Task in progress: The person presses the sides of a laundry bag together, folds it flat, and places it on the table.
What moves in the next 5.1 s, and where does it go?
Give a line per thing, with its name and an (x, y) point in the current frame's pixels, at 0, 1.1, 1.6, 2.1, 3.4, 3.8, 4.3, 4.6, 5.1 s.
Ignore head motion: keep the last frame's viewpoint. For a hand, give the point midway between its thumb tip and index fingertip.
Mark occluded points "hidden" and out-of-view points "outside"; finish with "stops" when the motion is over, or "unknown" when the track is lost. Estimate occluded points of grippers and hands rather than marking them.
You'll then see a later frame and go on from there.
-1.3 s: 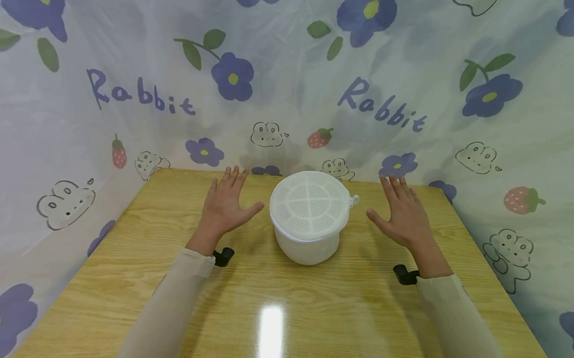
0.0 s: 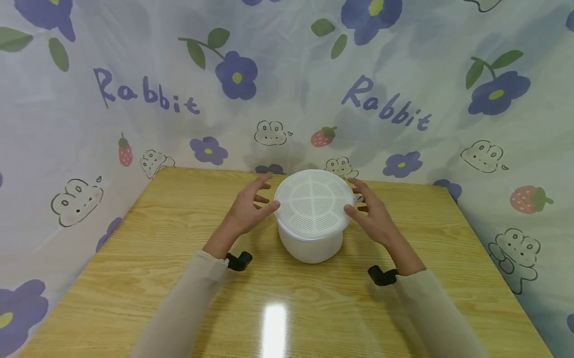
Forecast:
left hand: (266, 188) (283, 195) (285, 195) stops
right hand: (337, 192) (329, 195) (328, 197) (328, 197) (323, 198) stops

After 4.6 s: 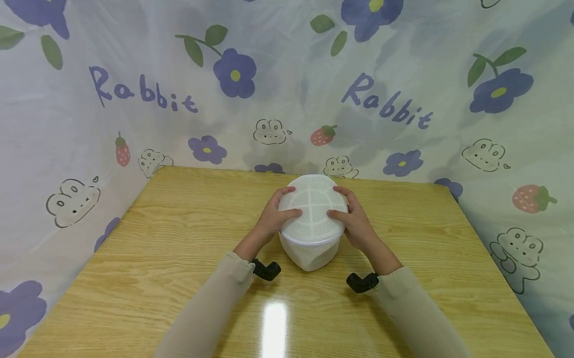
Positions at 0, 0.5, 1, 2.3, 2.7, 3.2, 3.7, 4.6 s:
white mesh laundry bag: (312, 221) (312, 221) (313, 220) (311, 227) (310, 232) (309, 235) stops
left hand: (289, 200) (287, 199) (287, 199) (292, 216) (291, 222) (289, 226) (290, 231) (289, 233)
right hand: (322, 200) (323, 200) (326, 198) (317, 215) (314, 222) (312, 227) (311, 234) (310, 236)

